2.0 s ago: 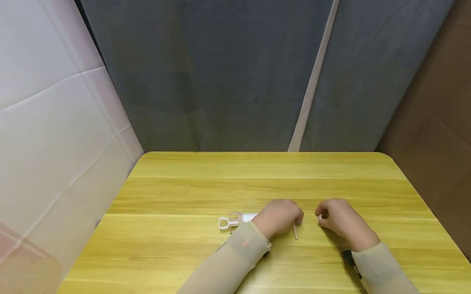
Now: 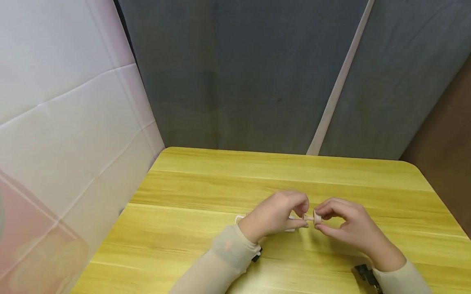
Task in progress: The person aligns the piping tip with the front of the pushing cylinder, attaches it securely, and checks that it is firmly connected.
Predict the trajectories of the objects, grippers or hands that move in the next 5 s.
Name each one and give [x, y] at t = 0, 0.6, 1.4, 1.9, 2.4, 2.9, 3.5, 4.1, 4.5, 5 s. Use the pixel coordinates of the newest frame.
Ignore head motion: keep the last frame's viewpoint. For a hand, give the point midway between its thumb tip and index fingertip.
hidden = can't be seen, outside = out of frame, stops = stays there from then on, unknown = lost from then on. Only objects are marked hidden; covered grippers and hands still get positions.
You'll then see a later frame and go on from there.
white pushing cylinder with plunger: [274, 223] [274, 223] [274, 223] [275, 222] [284, 213] [284, 206] stops
long thin beige piping tip: [311, 218] [322, 218] [329, 219] [329, 217] [330, 217] [333, 215] stops
left hand: [294, 219] [301, 222] [296, 214] [258, 221] [270, 214] [271, 207] [275, 207] stops
right hand: [305, 222] [304, 222] [308, 218] [309, 218] [308, 218] [311, 216] [307, 214] [309, 208] [308, 205] [306, 214]

